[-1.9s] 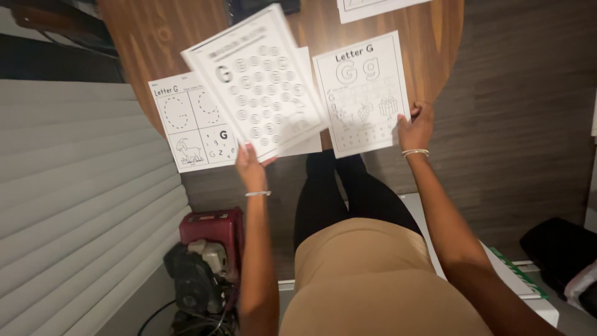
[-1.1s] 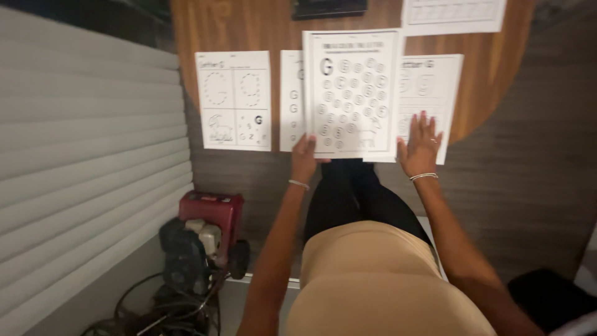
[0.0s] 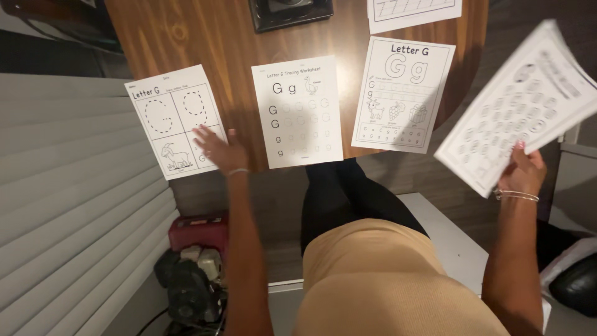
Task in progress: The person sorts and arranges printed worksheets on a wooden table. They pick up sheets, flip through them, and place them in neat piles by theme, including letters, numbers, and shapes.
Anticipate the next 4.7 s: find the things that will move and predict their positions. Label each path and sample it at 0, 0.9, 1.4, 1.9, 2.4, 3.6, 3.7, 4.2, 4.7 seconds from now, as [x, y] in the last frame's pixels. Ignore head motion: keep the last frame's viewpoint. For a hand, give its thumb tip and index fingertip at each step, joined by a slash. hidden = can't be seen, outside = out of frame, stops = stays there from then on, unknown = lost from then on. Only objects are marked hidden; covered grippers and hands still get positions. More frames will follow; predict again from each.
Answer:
four-panel Letter G worksheet: [177, 121] [187, 130] [187, 131] [193, 115] stops
Letter G tracing worksheet: [298, 112] [258, 119] [254, 121] [257, 113] [263, 110] [290, 100] stops
Letter G worksheet with goat, grapes and gift: [403, 95] [403, 95] [403, 95] [403, 95] [403, 95] [392, 87] [388, 87] [382, 89] [375, 88]
Find & Color the Letter worksheet: [518, 110] [339, 127] [326, 134] [327, 132] [330, 134] [437, 95] [436, 90] [442, 76] [451, 77]
left hand: [236, 128]/[206, 124] [260, 142]/[221, 138] [246, 152]/[214, 147] [246, 141]/[218, 133] [261, 143]/[234, 130] [377, 139]/[371, 111] [371, 138]/[363, 112] [390, 143]/[384, 116] [336, 133]/[315, 113]
right hand: [517, 142]/[516, 132] [364, 130]/[361, 126] [349, 137]/[348, 134] [349, 137]/[348, 134] [353, 137]/[352, 134] [471, 106]/[473, 106] [474, 99]/[481, 97] [438, 113]/[459, 86] [432, 115]/[450, 87]

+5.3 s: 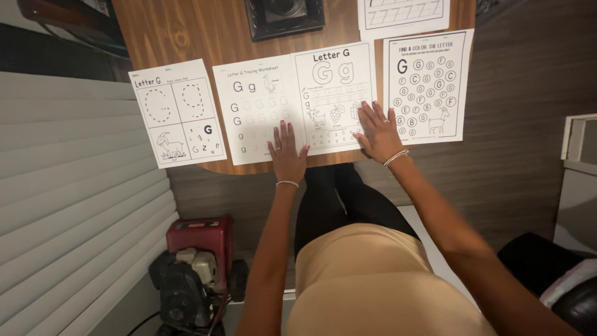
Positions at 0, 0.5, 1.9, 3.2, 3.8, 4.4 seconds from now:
Letter G tracing worksheet: [259, 109] [255, 113] [248, 113] [253, 112] stops
Letter G worksheet with goat, grapes and gift: [337, 98] [332, 101] [312, 95] [315, 94] [341, 83] [341, 83]
number seven banana worksheet: [403, 16] [403, 16] [403, 16] [403, 16] [403, 16] outside
left hand: [308, 145]/[288, 123] [274, 139]/[249, 124] [230, 144]/[203, 131] [294, 156]/[288, 131] [323, 140]/[317, 111] [407, 39]/[395, 6]
right hand: [357, 134]/[363, 108] [350, 141]/[360, 114] [315, 126]/[334, 97] [333, 105]/[355, 91] [391, 54]/[414, 40] outside

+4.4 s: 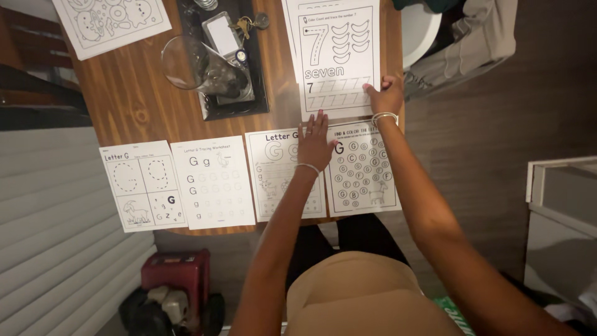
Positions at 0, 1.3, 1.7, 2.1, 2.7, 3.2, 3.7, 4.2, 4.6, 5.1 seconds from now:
number seven banana worksheet: [339, 60] [325, 57] [325, 56] [321, 55] [319, 121] [212, 222] [166, 254] [144, 245] [115, 221] [56, 181]
four-panel Number 7 worksheet: hidden hidden hidden hidden hidden hidden hidden [111, 225] outside [81, 225]
left hand: [337, 141]/[324, 114] [308, 106]/[311, 108] [305, 109]/[308, 110] [304, 109]/[307, 113] [294, 158]/[300, 153] [231, 237]/[237, 229] [178, 263]/[191, 254] [108, 267]/[126, 264] outside/[15, 280] [50, 265]/[75, 252]
right hand: [364, 86]/[382, 81] [370, 77]/[378, 66] [339, 11]/outside [344, 17]/[358, 19] [356, 132]/[356, 116] [259, 219]/[262, 194] [231, 240]/[236, 240] [212, 228]/[214, 231] [177, 206]/[183, 213] [135, 204]/[142, 204]

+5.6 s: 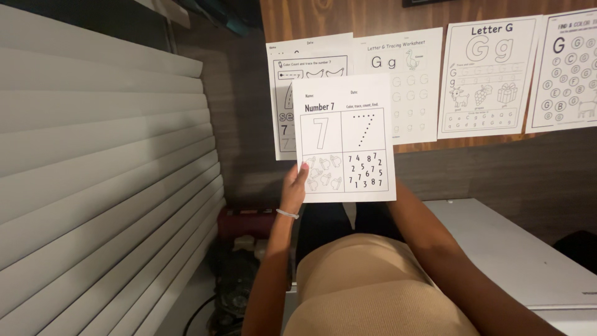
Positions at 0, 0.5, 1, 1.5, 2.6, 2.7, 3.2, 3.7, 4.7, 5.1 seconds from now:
four-panel Number 7 worksheet: [343, 138] [345, 130] [365, 117] [364, 116] [378, 108] [389, 101] [390, 102] [357, 107] stops
Number 7 Count and Trace worksheet: hidden hidden hidden hidden [308, 103] [303, 102] [311, 95] [349, 104] [410, 111] [452, 108]
left hand: [305, 164]/[313, 161] [311, 160]/[318, 155] [330, 151]/[335, 145] [332, 151]/[336, 144] [314, 146]/[322, 149] [300, 144]/[308, 148] [293, 143]/[301, 143] [324, 143]/[328, 137] [407, 141]/[397, 154] [401, 137]/[394, 144]
right hand: [349, 133]/[351, 131] [393, 123]/[390, 119] [423, 151]/[430, 129] [418, 152]/[429, 135] [431, 129]/[430, 133] [440, 121]/[438, 125] [432, 113]/[435, 116] [442, 118]/[450, 109] [501, 138]/[502, 140] [539, 122]/[540, 127]

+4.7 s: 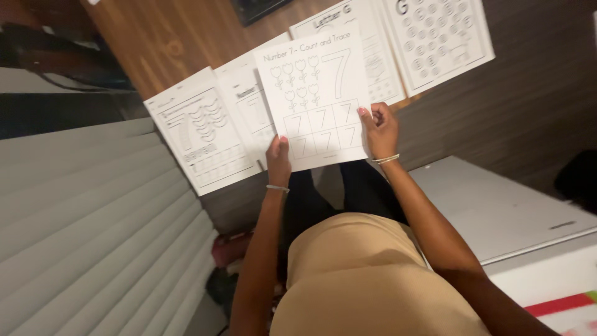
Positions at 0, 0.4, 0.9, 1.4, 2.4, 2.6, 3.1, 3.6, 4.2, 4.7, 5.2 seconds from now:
Number 7 Count and Trace worksheet: [315, 97] [356, 81] [358, 81] [350, 82] [334, 84] stops
number seven carrot coloring sheet: hidden [282, 94] [283, 82] [350, 66] [421, 42] [422, 42] [429, 38] [434, 37] stops
Diamond outline coloring sheet: hidden hidden hidden hidden hidden outside outside outside outside outside [386, 11]
left hand: [284, 136]/[286, 149] [284, 132]/[289, 138] [274, 125]/[283, 125] [326, 102]/[330, 108] [403, 107]/[397, 115] [391, 110]/[385, 118] [399, 81]/[395, 84] [442, 51]/[440, 51] [457, 24]/[454, 26] [404, 2]/[397, 3] [372, 79]/[371, 84]
right hand: [360, 109]/[364, 110] [405, 79]/[409, 84] [401, 78]/[408, 82] [427, 68]/[422, 69] [467, 52]/[467, 55] [473, 47]/[473, 50] [480, 32]/[488, 35] outside outside outside [436, 54]/[440, 31]

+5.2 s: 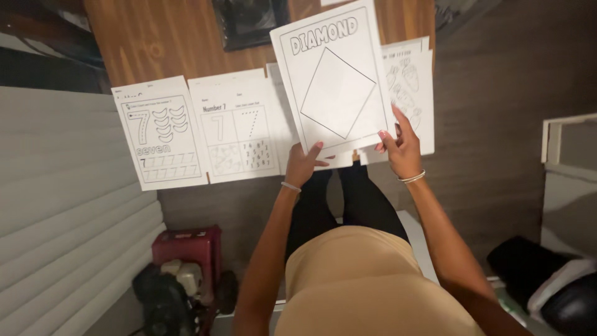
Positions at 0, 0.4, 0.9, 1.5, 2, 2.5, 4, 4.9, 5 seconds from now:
Diamond outline coloring sheet: [336, 89] [291, 122] [299, 134] [322, 125] [393, 109] [396, 112] [381, 117] stops
sheets with blue Danny Diamond page on top: hidden hidden hidden [270, 127] [292, 109] [281, 113] [292, 128] [293, 133] [293, 134]
left hand: [322, 141]/[323, 143] [284, 172]/[288, 173] [289, 180]/[292, 179] [292, 176]/[299, 176] [275, 168]/[282, 167] [270, 171]/[275, 170] [277, 178]/[281, 177] [273, 181]/[278, 181] [269, 181]/[274, 180]
right hand: [381, 134]/[388, 113] [340, 164]/[350, 139] [345, 167]/[353, 156] [370, 155]/[374, 156] [432, 139]/[434, 138] [435, 135]/[437, 136] [370, 148]/[371, 136] [335, 167]/[336, 167] [333, 169]/[333, 170]

